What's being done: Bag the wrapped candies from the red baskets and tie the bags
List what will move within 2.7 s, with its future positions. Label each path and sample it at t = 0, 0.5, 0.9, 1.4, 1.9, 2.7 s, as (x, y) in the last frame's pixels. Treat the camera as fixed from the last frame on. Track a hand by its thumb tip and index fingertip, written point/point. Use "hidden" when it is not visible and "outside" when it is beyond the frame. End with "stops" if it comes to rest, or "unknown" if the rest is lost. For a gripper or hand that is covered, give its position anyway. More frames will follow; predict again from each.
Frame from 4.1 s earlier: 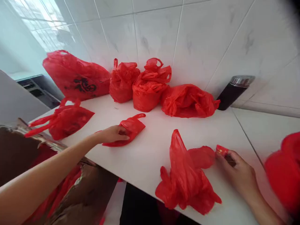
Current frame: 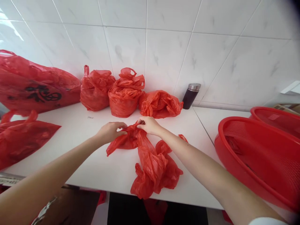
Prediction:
small red plastic bag with candies: (126, 139) (127, 132) (128, 133) (127, 130) (126, 133) (127, 140)
left hand: (124, 132)/(125, 129) (118, 130)/(117, 122) (123, 122)/(120, 122) (119, 118)/(121, 113) (120, 125)/(121, 121) (127, 146)/(130, 140)
right hand: (139, 126)/(139, 126) (149, 120)/(149, 118) (140, 113)/(141, 114) (139, 111)/(137, 108) (138, 119)/(136, 113) (137, 147)/(131, 139)

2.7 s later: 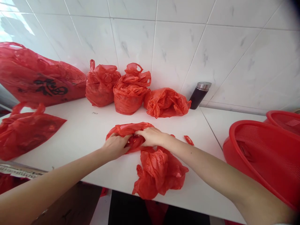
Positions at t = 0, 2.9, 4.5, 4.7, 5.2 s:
small red plastic bag with candies: (130, 137) (114, 123) stops
crumpled bunch of red plastic bags: (158, 172) (158, 172) (158, 172) (160, 165) (193, 138)
small red wrapped candy: (189, 140) (189, 140) hidden hidden (119, 126)
left hand: (131, 143)/(133, 138) (174, 139)/(174, 141) (175, 137)/(173, 135) (170, 132)/(170, 133) (124, 122)/(124, 121)
right hand: (141, 145)/(134, 137) (200, 152)/(200, 149) (149, 146)/(146, 140) (163, 190)/(156, 168) (160, 136)/(156, 134)

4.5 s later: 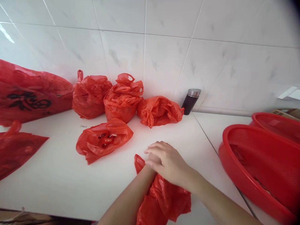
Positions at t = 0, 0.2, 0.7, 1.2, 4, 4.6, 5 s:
small red plastic bag with candies: (104, 140) (104, 140) (104, 140) (110, 144) (132, 159) (132, 159) (125, 168)
crumpled bunch of red plastic bags: (163, 195) (158, 182) (191, 150) stops
orange-red wrapped candy: hidden hidden hidden hidden outside outside (213, 163)
left hand: (171, 148)/(169, 145) (166, 143)/(166, 143) (116, 138)/(116, 135) (99, 156)/(95, 151) unknown
right hand: (145, 164)/(142, 156) (163, 214)/(154, 188) (155, 151)/(151, 149) (127, 145)/(129, 136) outside outside (218, 168)/(209, 164)

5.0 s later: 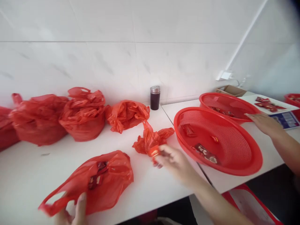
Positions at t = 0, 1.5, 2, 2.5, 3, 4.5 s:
small red plastic bag with candies: (98, 182) (83, 190) (86, 185) (79, 186) (91, 181) (90, 179)
left hand: (83, 191)/(78, 190) (54, 156)/(62, 131) (72, 139)/(55, 160) (76, 163)/(82, 164) (64, 166)/(85, 145) (64, 169)/(70, 172)
right hand: (157, 156)/(152, 155) (101, 153)/(98, 139) (38, 140)/(17, 137) (65, 147)/(59, 149) (75, 151)/(84, 155) (97, 150)/(99, 150)

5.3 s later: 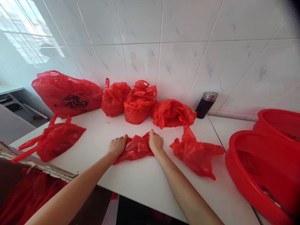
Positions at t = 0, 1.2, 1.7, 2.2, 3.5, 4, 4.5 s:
small red plastic bag with candies: (136, 149) (104, 144) (65, 137) hidden hidden hidden hidden
crumpled bunch of red plastic bags: (196, 154) (196, 154) (196, 154) (190, 149) (176, 99) (182, 105) (183, 109)
left hand: (127, 145)/(125, 141) (103, 132)/(104, 133) (73, 135)/(74, 133) (134, 145)/(134, 141) (175, 113)/(176, 103) (185, 121)/(185, 113) unknown
right hand: (151, 134)/(150, 134) (153, 131)/(153, 133) (148, 142)/(147, 142) (193, 153)/(196, 146) (214, 178)/(207, 169) (212, 176)/(208, 167) (213, 176)/(210, 167)

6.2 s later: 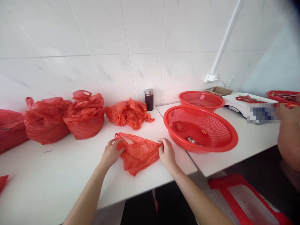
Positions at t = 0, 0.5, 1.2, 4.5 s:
empty red plastic bag: (139, 153) (146, 169) (134, 164) (156, 149)
handful of wrapped candies: (193, 141) (193, 141) (193, 141) (149, 112)
left hand: (123, 148)/(122, 141) (121, 159)/(121, 160) (122, 159)/(127, 156) (133, 136)/(134, 128)
right hand: (161, 148)/(156, 143) (144, 156)/(144, 155) (145, 146)/(148, 147) (151, 118)/(146, 110)

